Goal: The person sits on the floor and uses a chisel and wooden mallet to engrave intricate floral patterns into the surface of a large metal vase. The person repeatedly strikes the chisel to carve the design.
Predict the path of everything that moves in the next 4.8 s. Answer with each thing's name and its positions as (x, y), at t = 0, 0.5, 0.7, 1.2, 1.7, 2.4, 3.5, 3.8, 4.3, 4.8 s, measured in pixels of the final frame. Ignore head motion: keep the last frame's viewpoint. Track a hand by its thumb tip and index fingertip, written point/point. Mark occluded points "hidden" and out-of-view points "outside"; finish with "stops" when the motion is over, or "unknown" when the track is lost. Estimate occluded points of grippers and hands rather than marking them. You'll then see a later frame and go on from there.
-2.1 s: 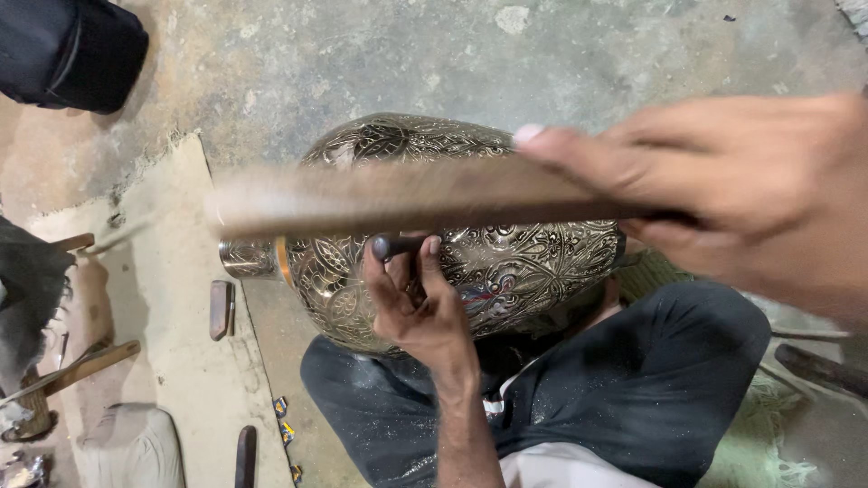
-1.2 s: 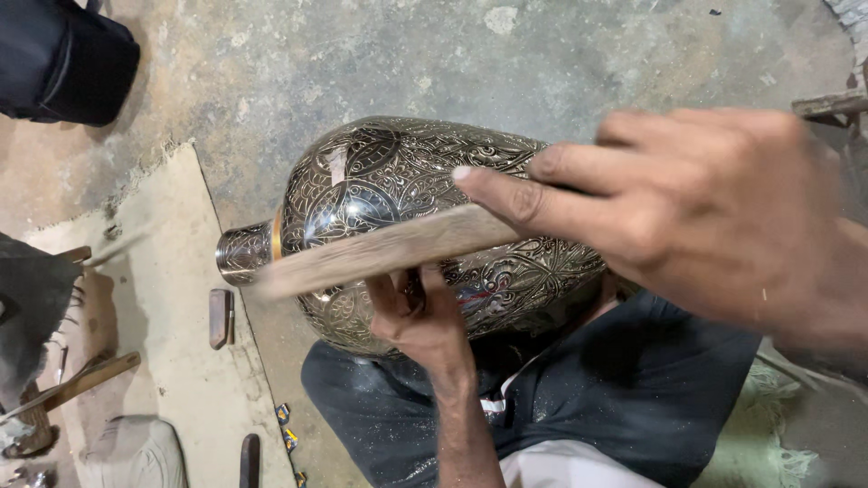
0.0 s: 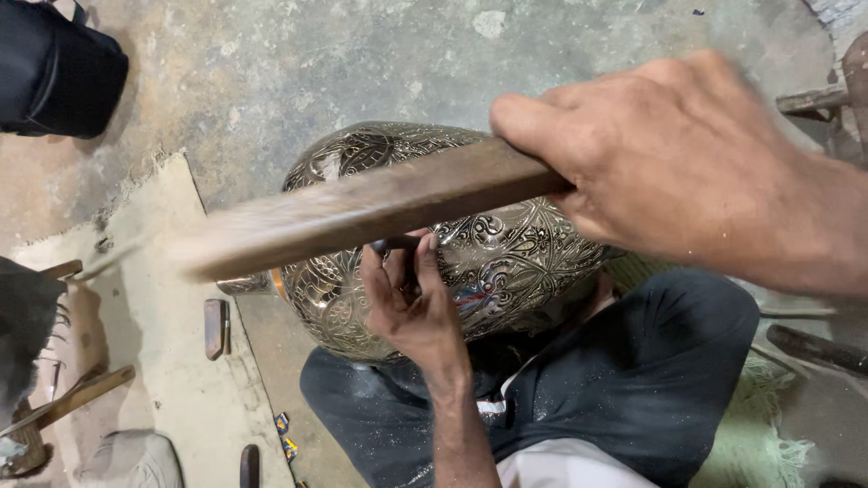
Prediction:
wooden mallet stick: (400, 203) (442, 201) (441, 204) (414, 178) (471, 201) (443, 197) (476, 166) (486, 217) (519, 196) (555, 200)
dark metal chisel: (396, 244) (418, 243) (418, 240) (419, 234) (431, 240) (435, 238) (441, 237) (451, 256) (421, 261) (412, 292)
left hand: (418, 244)/(396, 237) (424, 238)/(412, 232) (431, 241)/(416, 235) (438, 243)/(422, 233) (444, 244)/(426, 229) (451, 247)/(430, 224) (455, 249)/(450, 236) (457, 253)/(449, 236) (441, 264)/(423, 248) (432, 288)/(394, 285)
right hand: (580, 156)/(560, 136) (565, 162)/(546, 138) (566, 160)/(559, 147) (582, 163)/(568, 146) (574, 174)/(560, 151) (599, 184)/(572, 147) (626, 185)/(613, 167) (624, 195)/(603, 175) (643, 197)/(629, 173) (632, 255)/(640, 207)

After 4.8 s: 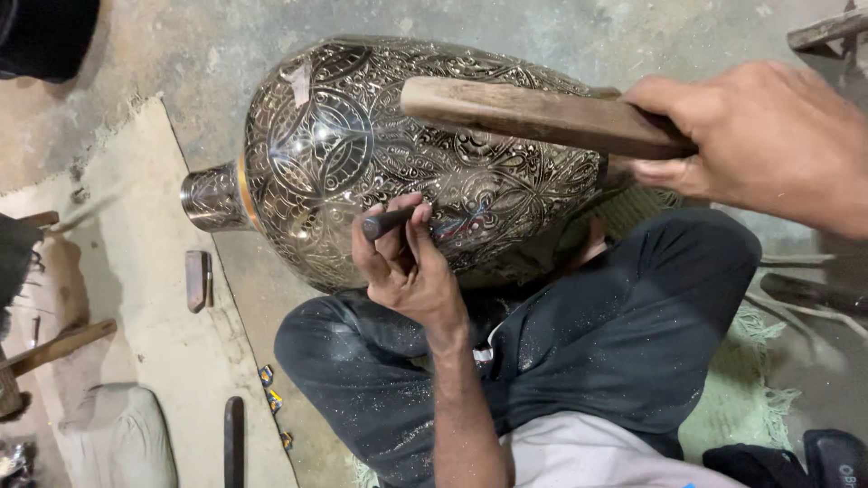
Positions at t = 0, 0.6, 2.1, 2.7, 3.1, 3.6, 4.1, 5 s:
wooden mallet stick: (553, 118) (466, 202) (412, 186) (451, 195) (379, 186) (472, 197) (408, 195) (403, 195)
left hand: (415, 217)/(372, 209) (414, 219)/(383, 212) (419, 208)/(398, 198) (428, 209)/(395, 197) (430, 207)/(401, 193) (438, 205)/(414, 190) (437, 208)/(422, 195) (441, 212)/(426, 202)
right hand: (638, 176)/(649, 122) (582, 211)/(550, 152) (608, 219)/(613, 169) (608, 224)/(612, 176) (611, 224)/(611, 174) (600, 213)/(603, 170) (575, 223)/(582, 180) (592, 227)/(586, 178)

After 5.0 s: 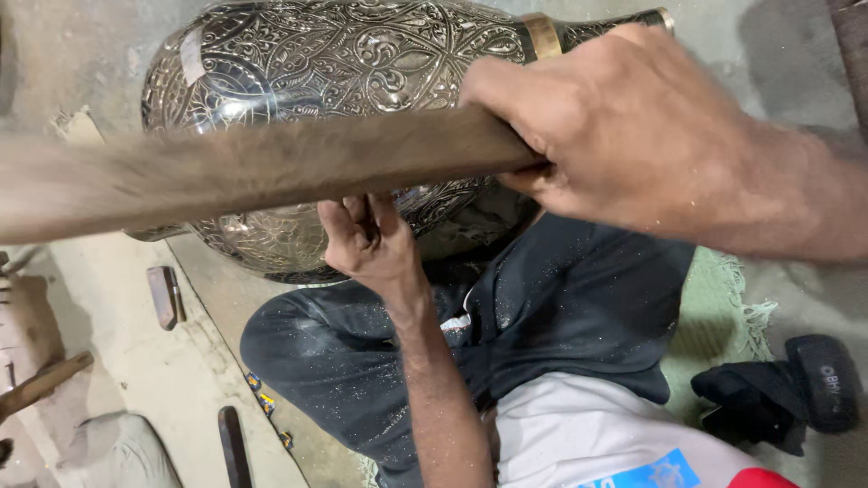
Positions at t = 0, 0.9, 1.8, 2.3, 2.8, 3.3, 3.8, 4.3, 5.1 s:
wooden mallet stick: (292, 163) (412, 151) (555, 121) (302, 165) (306, 202) (303, 216) (211, 322) (274, 263) (226, 333)
dark metal chisel: hidden (316, 209) (262, 225) (266, 218) (267, 221) (268, 224) (268, 228) (272, 231) (279, 236)
left hand: (368, 182)/(347, 174) (341, 193)/(311, 195) (287, 216)/(233, 222) (302, 205)/(247, 201) (305, 213)/(255, 211) (312, 222)/(249, 225) (323, 218)/(256, 227) (313, 216)/(257, 231) (315, 218)/(274, 223)
right hand: (521, 161)/(501, 103) (560, 130)/(562, 101) (597, 234)/(603, 200) (493, 169)/(463, 152) (463, 190)/(429, 131) (442, 177)/(430, 148) (366, 172)/(346, 151) (407, 179)/(392, 160) (424, 193)/(421, 177)

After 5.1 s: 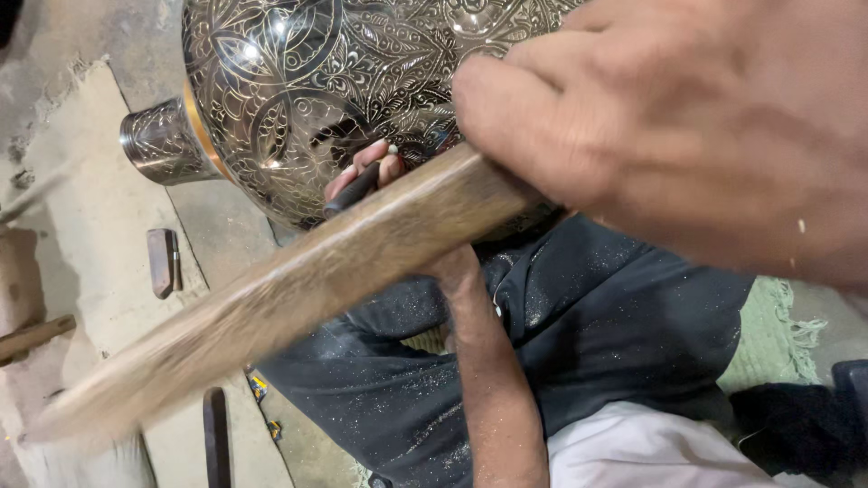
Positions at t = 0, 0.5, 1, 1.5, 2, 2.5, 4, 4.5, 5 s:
wooden mallet stick: (325, 271) (413, 202) (330, 265) (331, 121) (344, 201) (372, 162) (384, 107) (457, 119) (521, 50)
left hand: (399, 170)/(351, 174) (390, 172)/(353, 171) (397, 174)/(356, 167) (387, 172)/(331, 183) (403, 176)/(344, 178) (386, 163)/(361, 159) (396, 157)/(383, 163) (398, 175)/(389, 171) (394, 170)/(344, 180)
right hand: (572, 128)/(579, 105) (585, 115)/(598, 109) (565, 119)/(547, 93) (544, 166)/(507, 52) (588, 147)/(529, 81) (568, 125)/(554, 68) (632, 121)/(619, 57) (635, 117)/(642, 66) (623, 110)/(613, 19)

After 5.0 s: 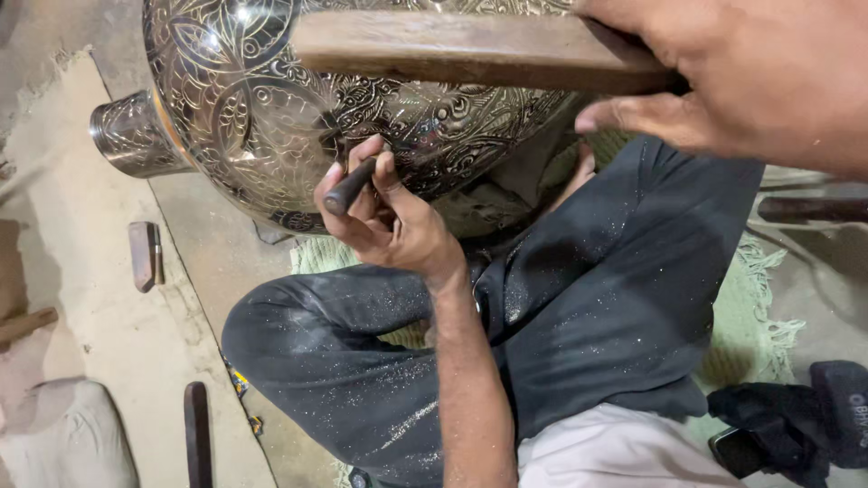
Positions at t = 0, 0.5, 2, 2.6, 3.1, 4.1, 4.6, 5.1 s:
wooden mallet stick: (495, 52) (353, 273) (370, 229) (386, 226) (419, 195) (368, 239) (435, 183) (374, 277)
dark metal chisel: (354, 183) (340, 199) (364, 177) (370, 176) (380, 162) (387, 168) (386, 176) (386, 184)
left hand: (377, 164)/(328, 172) (368, 175)/(340, 178) (401, 162)/(366, 163) (408, 163)/(377, 159) (419, 164)/(383, 154) (422, 174)/(386, 155) (419, 166)/(382, 156) (423, 172)/(393, 162)
right hand: (591, 110)/(579, 24) (533, 157)/(564, 147) (539, 156)/(571, 140) (586, 140)/(581, 126) (607, 121)/(618, 107) (613, 140)/(614, 113) (612, 140)/(606, 127) (594, 152)/(592, 128)

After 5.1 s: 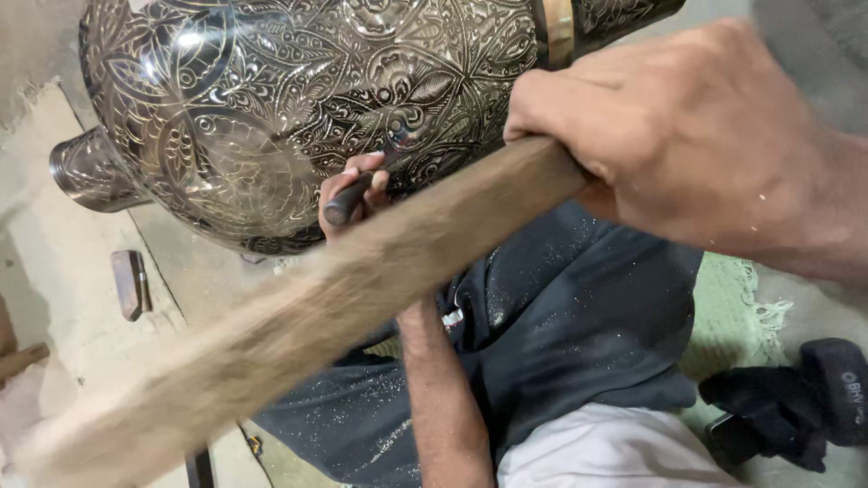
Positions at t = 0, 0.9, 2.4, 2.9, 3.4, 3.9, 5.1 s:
wooden mallet stick: (332, 301) (400, 235) outside (410, 31) outside (394, 31) (353, 98)
dark metal chisel: (351, 197) (357, 196) (250, 144) (253, 139) (235, 144) (252, 148) (275, 194)
left hand: (389, 181)/(356, 174) (387, 179)/(356, 174) (279, 155)/(211, 126) (277, 156)/(210, 129) (262, 155)/(195, 130) (271, 158)/(214, 138) (285, 175)/(266, 172)
right hand: (552, 148)/(544, 124) (573, 150)/(585, 138) (531, 97)/outside (513, 45)/outside (542, 15)/outside (546, 23)/outside (495, 68)/outside

